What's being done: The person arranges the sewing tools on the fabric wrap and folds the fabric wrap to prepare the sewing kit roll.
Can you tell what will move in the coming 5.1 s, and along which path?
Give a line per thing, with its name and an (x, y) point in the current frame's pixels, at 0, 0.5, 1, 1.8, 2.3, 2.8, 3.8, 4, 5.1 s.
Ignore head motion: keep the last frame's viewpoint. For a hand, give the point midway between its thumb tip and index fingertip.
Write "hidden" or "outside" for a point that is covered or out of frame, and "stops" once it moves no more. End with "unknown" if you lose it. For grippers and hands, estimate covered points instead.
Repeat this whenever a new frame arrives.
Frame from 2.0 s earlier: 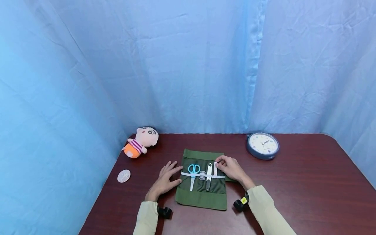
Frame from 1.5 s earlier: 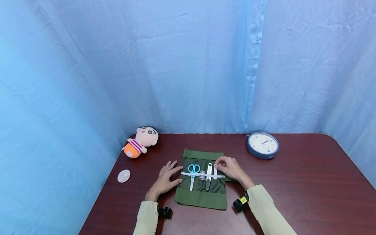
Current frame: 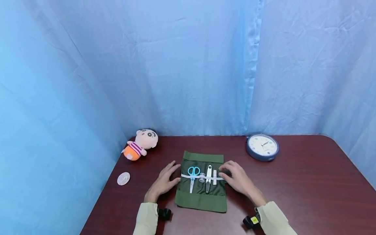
green fabric tool wrap: (202, 182) (202, 182) (202, 182) (206, 181) (208, 180) (210, 177) (215, 175) stops
small white stick-shaped sewing tool: (215, 177) (215, 177) (214, 178) (216, 173) (216, 168) (215, 164) stops
left hand: (184, 171) (190, 161) (192, 161) (188, 168) (186, 175) (188, 184) (199, 202) (198, 202) (193, 191)
right hand: (221, 172) (217, 199) (220, 214) (230, 205) (236, 191) (236, 179) (232, 163) (233, 163) (240, 193)

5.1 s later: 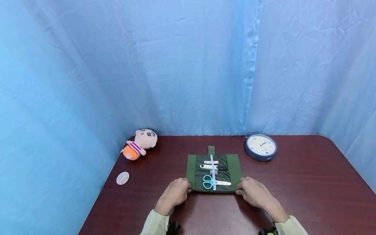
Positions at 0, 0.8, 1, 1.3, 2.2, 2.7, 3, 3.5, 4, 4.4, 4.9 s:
green fabric tool wrap: (214, 174) (214, 174) (214, 174) (214, 174) (214, 173) (214, 176) (215, 183) stops
small white stick-shaped sewing tool: (211, 162) (211, 162) (212, 162) (211, 162) (212, 162) (211, 167) (213, 177) hidden hidden hidden hidden
left hand: (192, 190) (192, 185) (193, 184) (194, 181) (196, 184) (194, 187) (192, 188) (192, 179) stops
right hand: (239, 192) (240, 183) (240, 183) (240, 184) (241, 185) (239, 186) (241, 185) (240, 178) (239, 174) stops

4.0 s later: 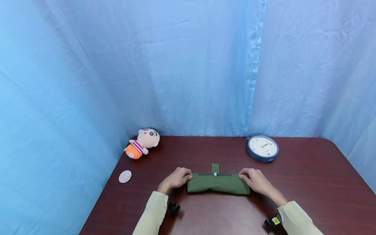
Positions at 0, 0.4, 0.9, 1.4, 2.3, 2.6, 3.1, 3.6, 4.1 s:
left hand: (195, 177) (195, 178) (196, 178) (201, 176) (202, 183) (214, 182) stops
right hand: (241, 175) (241, 175) (241, 174) (235, 179) (242, 181) (241, 183) (238, 187) (219, 165) (218, 165)

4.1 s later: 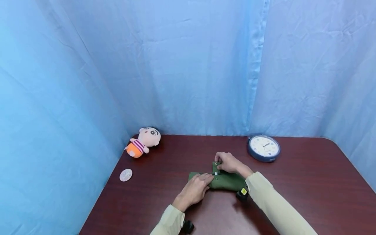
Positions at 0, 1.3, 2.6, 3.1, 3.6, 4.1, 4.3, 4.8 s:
right hand: (219, 165) (219, 174) (219, 178) (219, 175) (218, 182) stops

